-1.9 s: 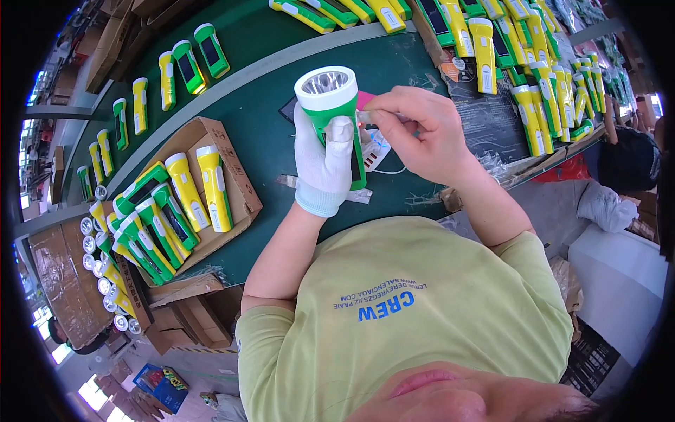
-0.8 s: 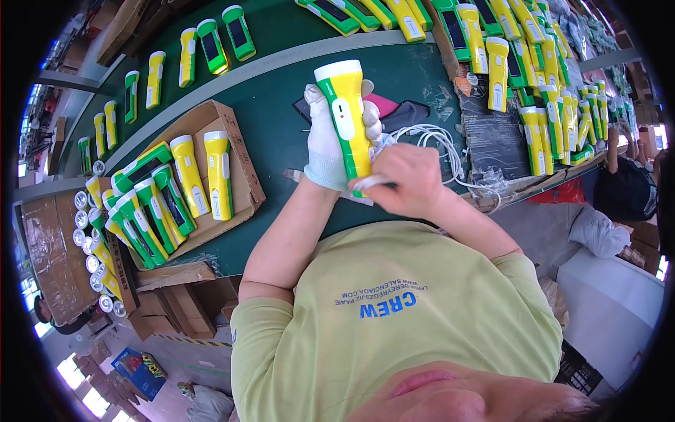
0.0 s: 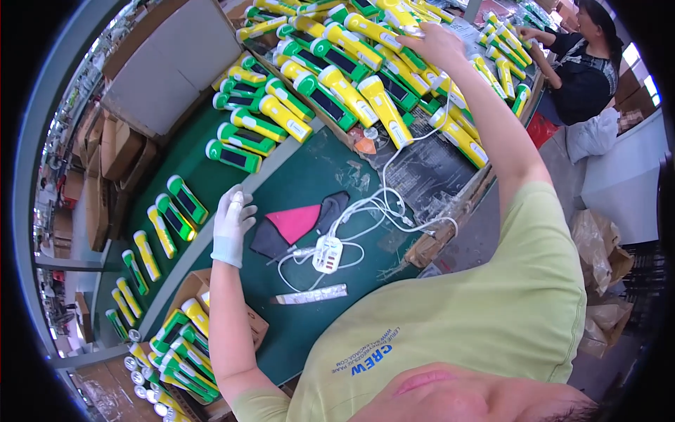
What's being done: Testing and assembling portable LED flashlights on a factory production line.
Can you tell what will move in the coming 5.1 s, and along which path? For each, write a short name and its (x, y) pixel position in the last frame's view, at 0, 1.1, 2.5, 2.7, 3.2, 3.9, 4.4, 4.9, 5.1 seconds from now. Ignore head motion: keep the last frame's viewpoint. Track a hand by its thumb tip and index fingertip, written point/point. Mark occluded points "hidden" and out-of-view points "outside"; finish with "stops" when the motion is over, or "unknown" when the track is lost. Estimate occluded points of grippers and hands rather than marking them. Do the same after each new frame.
green and yellow flashlight: (188, 199) (276, 210) (282, 244) (276, 239) (260, 238) (292, 264) (281, 276) (311, 266) (324, 261)
white USB charging cable: (417, 137) (375, 207) (374, 220) (369, 217) (362, 239) (322, 231) (364, 217) (324, 262) (380, 225)
left hand: (238, 195)/(238, 187) (251, 241)/(246, 212) (264, 227)/(279, 221) (270, 222)/(273, 215) (242, 220)/(264, 211) (263, 249)/(292, 229) (303, 272)/(301, 266) (356, 256)/(343, 232) (291, 223)/(344, 224)
right hand: (400, 41)/(421, 36) (323, 178)/(318, 160) (321, 249)/(312, 244) (314, 245)/(302, 245) (333, 299)/(320, 299) (313, 236)/(305, 232) (357, 229)/(366, 211) (319, 264)/(321, 240) (317, 199)/(305, 195)

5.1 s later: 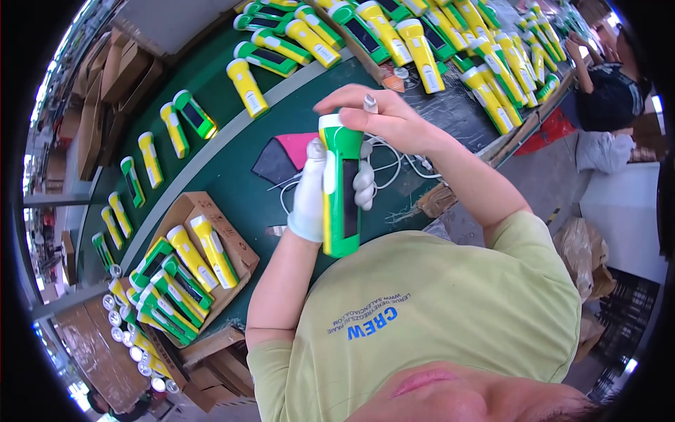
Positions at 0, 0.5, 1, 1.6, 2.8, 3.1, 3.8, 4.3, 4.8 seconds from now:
green and yellow flashlight: (341, 185) (496, 42) (509, 58) hidden hidden hidden hidden hidden hidden
green and yellow flashlight: (247, 88) (247, 88) (242, 85) (278, 119) (297, 170) (287, 151) (349, 212) (268, 148) (290, 165)
white USB charging cable: (406, 156) (439, 125) (447, 121) (421, 144) (399, 155) (387, 152) (345, 158) (361, 161) (387, 159)
left hand: (308, 140)/(365, 151) (314, 139)/(323, 115) (281, 113)/(259, 91) (228, 140)/(261, 134) (282, 142)/(295, 139) (285, 130)/(290, 120) (386, 232)/(379, 207) (243, 120)/(271, 114) (288, 137)/(299, 134)
right hand: (343, 116)/(329, 112) (468, 68)/(468, 51) (516, 78)/(525, 73) (411, 90)/(390, 89) (330, 183)/(320, 178) (345, 211)/(335, 208) (355, 213)/(345, 191) (341, 157)/(334, 134) (348, 223)/(343, 219)

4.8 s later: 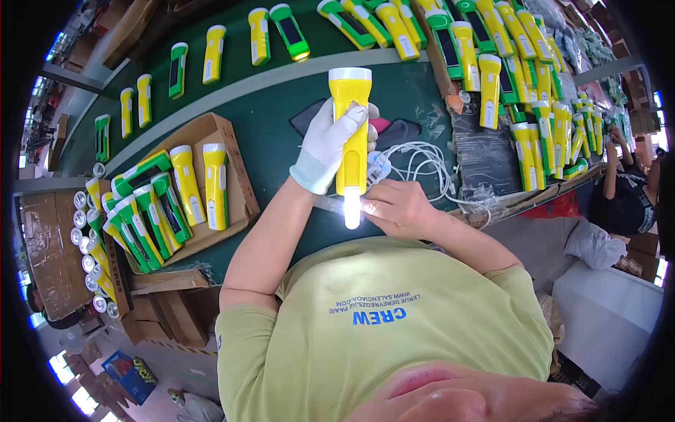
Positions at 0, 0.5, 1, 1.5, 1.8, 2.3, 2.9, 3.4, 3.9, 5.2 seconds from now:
green and yellow flashlight: (351, 132) (357, 162) (357, 157) (349, 144) (541, 111) (562, 137) hidden hidden hidden hidden
green and yellow flashlight: (216, 186) (216, 186) (216, 186) (216, 186) (216, 186) (213, 190) (347, 136) (379, 128) (343, 138) (349, 156)
white USB charging cable: (432, 169) (413, 176) (398, 173) (428, 159) (480, 170) (484, 167) (501, 175) (454, 171) (434, 166) (408, 171)
left hand: (361, 105)/(367, 108) (328, 115)/(376, 123) (371, 152)/(357, 127) (317, 119)/(352, 115) (345, 138)/(350, 104) (210, 166)/(194, 147) (345, 151)/(340, 112) (316, 129)/(311, 107) (334, 113)/(352, 119) (325, 122)/(368, 126)
right hand: (370, 212)/(369, 206) (401, 144)/(391, 144) (394, 157)/(389, 152) (417, 164)/(424, 134) (503, 130)/(505, 110) (565, 137)/(575, 142) (515, 127)/(511, 127) (430, 153)/(425, 114) (436, 140)/(429, 125) (394, 140)/(384, 138)

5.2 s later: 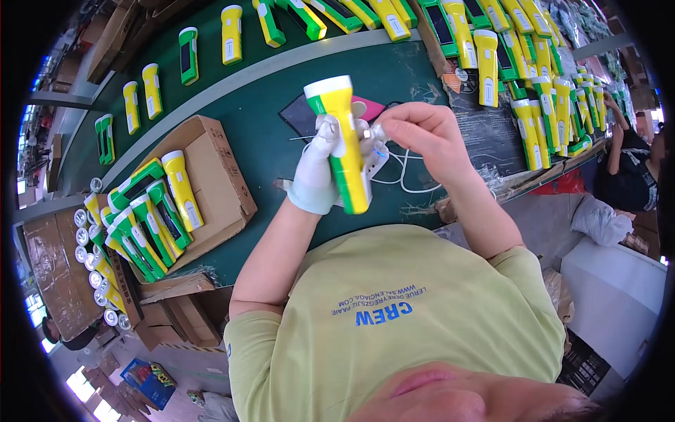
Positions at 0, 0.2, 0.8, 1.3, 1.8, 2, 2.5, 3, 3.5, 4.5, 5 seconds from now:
green and yellow flashlight: (342, 145) (347, 149) (339, 149) (346, 163) (448, 68) (521, 74) (575, 107) hidden hidden hidden hidden
white USB charging cable: (406, 156) (400, 133) (394, 139) (404, 146) (465, 157) (494, 136) (485, 144) (499, 141) (455, 125) (444, 101) (439, 106)
green and yellow flashlight: (486, 68) (486, 68) (486, 68) (486, 68) (486, 68) (486, 68) (486, 68) (486, 68) (486, 68) (507, 44) (506, 28)
green and yellow flashlight: (460, 34) (460, 34) (460, 34) (460, 34) (460, 34) (460, 34) (460, 34) (460, 34) (459, 21) (472, 2) outside
green and yellow flashlight: (440, 26) (440, 26) (440, 26) (440, 26) (440, 26) (440, 26) (440, 26) (440, 26) (440, 26) outside outside
left hand: (312, 110)/(361, 109) (311, 110)/(363, 120) (339, 128)/(335, 106) (280, 106)/(379, 113) (349, 125)/(357, 83) (296, 103)/(297, 76) (356, 97)/(341, 74) (415, 122)/(409, 102) (405, 108)/(406, 109) (402, 113)/(404, 115) (402, 118)/(404, 118)
right hand: (389, 124)/(377, 122) (377, 128)/(369, 125) (384, 127)/(377, 122) (392, 105)/(386, 102) (500, 133)/(483, 112) (544, 105)/(544, 99) (571, 118)/(578, 121) (565, 91)/(569, 100) (441, 48)/(450, 29) (462, 28)/(466, 19) (467, 14)/(470, 5)

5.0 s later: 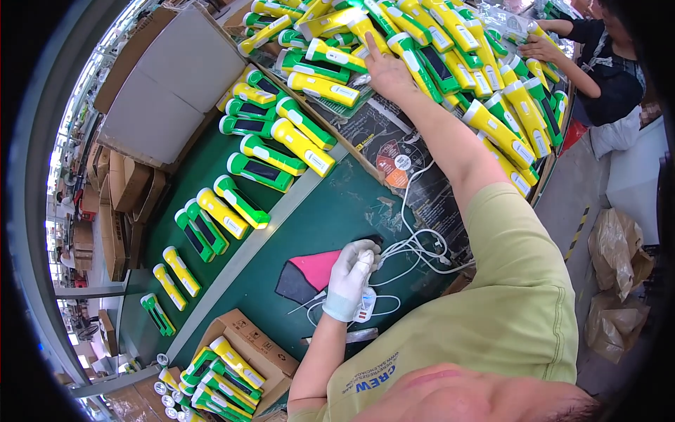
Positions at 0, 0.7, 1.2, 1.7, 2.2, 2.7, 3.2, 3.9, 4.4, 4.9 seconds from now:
green and yellow flashlight: (242, 203) (242, 203) (242, 203) (242, 203) (243, 199) (230, 212) (321, 300) (302, 305) (298, 314) (316, 304)
white USB charging cable: (409, 185) (412, 180) (411, 179) (413, 179) (456, 184) (415, 216) (400, 298) (384, 309) (387, 298) (391, 296)
left hand: (368, 254)/(373, 245) (368, 250)/(374, 243) (367, 251)/(373, 243) (368, 250)/(375, 242) (278, 211)/(259, 204) (226, 230)/(221, 221) (275, 316)/(291, 293) (278, 295)/(299, 284) (285, 306)/(293, 285) (279, 302)/(308, 279)
right hand: (378, 73)/(373, 60) (372, 74)/(374, 53) (384, 67)/(376, 46) (387, 66)/(379, 46) (390, 168)/(387, 157) (389, 166)/(389, 155) (355, 267)/(340, 259) (349, 306)/(338, 300) (353, 340)/(346, 345) (341, 310)/(332, 311)

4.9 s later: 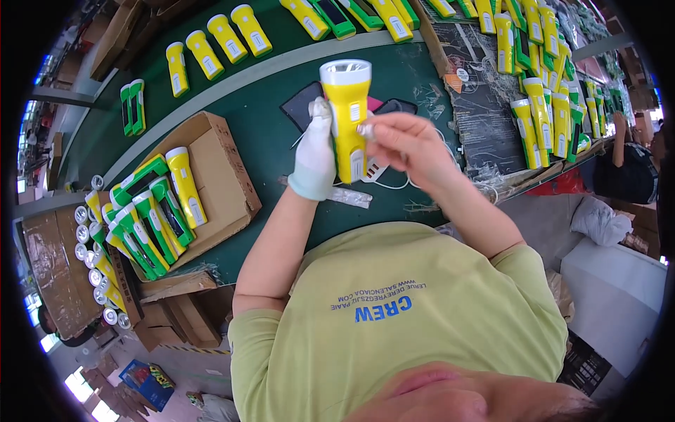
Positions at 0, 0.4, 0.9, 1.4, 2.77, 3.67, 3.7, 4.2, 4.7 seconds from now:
green and yellow flashlight: (348, 121) (343, 143) (344, 157) (537, 56) hidden hidden hidden hidden hidden
green and yellow flashlight: (186, 187) (186, 187) (186, 187) (186, 187) (382, 113) (342, 104) (345, 106) (356, 118) (346, 147)
white USB charging cable: (438, 142) (398, 124) (408, 149) (476, 135) (456, 145) (444, 141) (442, 139) (437, 152) (409, 122)
left hand: (315, 96)/(352, 95) (313, 109)/(353, 115) (300, 122)/(366, 112) (320, 127)/(303, 87) (292, 107)/(284, 87) (347, 100)/(343, 91) (354, 103)/(347, 89) (338, 91)/(366, 95) (318, 102)/(367, 112)
right hand: (378, 136)/(363, 135) (373, 120)/(364, 114) (395, 101)/(387, 97) (478, 84)/(478, 73) (429, 97)/(425, 84) (371, 155)/(361, 148) (370, 163)/(363, 157) (371, 172)/(361, 169) (383, 118)/(377, 113)

